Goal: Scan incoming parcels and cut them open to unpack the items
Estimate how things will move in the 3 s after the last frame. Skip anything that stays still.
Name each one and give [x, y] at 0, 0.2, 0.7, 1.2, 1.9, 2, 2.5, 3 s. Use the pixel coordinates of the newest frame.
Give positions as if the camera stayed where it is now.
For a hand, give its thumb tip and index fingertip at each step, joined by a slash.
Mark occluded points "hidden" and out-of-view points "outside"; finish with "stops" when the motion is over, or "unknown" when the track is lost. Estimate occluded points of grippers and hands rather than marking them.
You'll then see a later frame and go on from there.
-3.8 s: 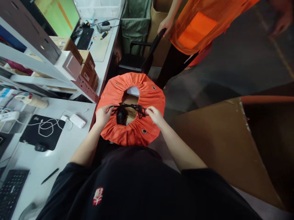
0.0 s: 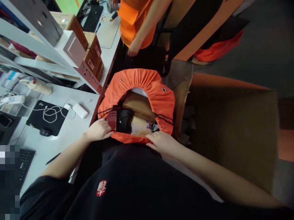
orange drawstring sack: [136, 106] [135, 104] [132, 107] [135, 109] [133, 108] [132, 103] [140, 89] [147, 86]
left hand: [113, 131]/[106, 130] [114, 126]/[107, 127] [108, 117]/[103, 118] [126, 144]/[119, 143] [115, 141]/[117, 138] [119, 120]/[120, 115] [126, 87]/[120, 80] [117, 87]/[110, 86]
right hand: [146, 141]/[148, 138] [145, 135]/[148, 130] [147, 140]/[151, 138] [142, 108]/[142, 108] [144, 88]/[149, 86] [145, 96]/[151, 94] [169, 86]/[177, 84] [198, 76]/[203, 73]

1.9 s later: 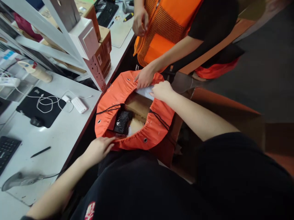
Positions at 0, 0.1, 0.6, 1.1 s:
orange drawstring sack: [135, 111] [136, 106] [144, 94] [152, 92]
left hand: [114, 143]/[116, 140] [121, 121]/[123, 116] [132, 89]/[127, 81] [122, 88]/[116, 85]
right hand: [150, 93]/[155, 93] [150, 102]/[156, 100] [176, 96]/[184, 95] [204, 91]/[208, 89]

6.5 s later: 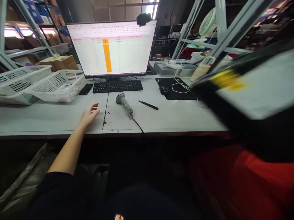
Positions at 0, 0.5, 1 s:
computer monitor: [113, 49] [113, 49] [118, 46]
left hand: [99, 110]/[98, 104] [88, 79]/[88, 80] [72, 58]/[79, 61]

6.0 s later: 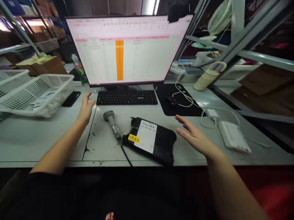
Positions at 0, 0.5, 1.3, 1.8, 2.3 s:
black plastic-wrapped parcel: [151, 140] [153, 146] [69, 137] [86, 135] [84, 134]
gray barcode scanner: [113, 126] [113, 126] [111, 128] [114, 157] [130, 134]
left hand: [95, 100]/[92, 94] [147, 142]/[144, 130] [51, 157]/[45, 148] [75, 150]/[65, 136] [75, 149]/[63, 142]
right hand: [176, 129]/[174, 117] [171, 148]/[178, 139] [106, 124]/[113, 112] [110, 172]/[111, 149] [128, 143]/[130, 124]

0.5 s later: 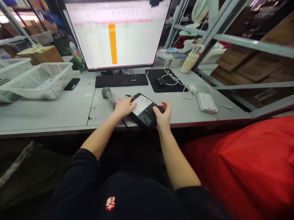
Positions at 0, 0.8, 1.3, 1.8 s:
black plastic-wrapped parcel: [145, 111] [77, 103] [90, 103] [88, 104]
gray barcode scanner: [109, 97] [110, 100] [113, 104] [126, 102]
left hand: [139, 105]/[137, 98] [66, 113]/[59, 109] [84, 110]/[74, 103] [83, 111]/[72, 108]
right hand: [157, 107]/[163, 103] [106, 96]/[111, 90] [111, 110]/[111, 102] [124, 107]/[125, 95]

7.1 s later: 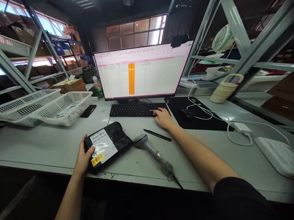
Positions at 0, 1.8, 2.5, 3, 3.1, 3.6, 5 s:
black plastic-wrapped parcel: [107, 145] [99, 156] [100, 160] [103, 157] [104, 157] [108, 156] [119, 169]
black utility knife: [158, 135] [111, 143] [115, 148] [129, 156] [130, 161] [130, 162] hidden
left hand: [94, 144]/[86, 135] [98, 141]/[105, 137] [94, 157]/[96, 151] [113, 155]/[114, 147] [110, 157]/[114, 149] [104, 155]/[102, 157] [101, 154]/[96, 160]
right hand: [157, 117]/[153, 116] [99, 158]/[103, 138] [108, 143]/[108, 141] [124, 151]/[124, 149] [124, 156]/[124, 153] [120, 165]/[121, 155] [117, 153]/[110, 149]

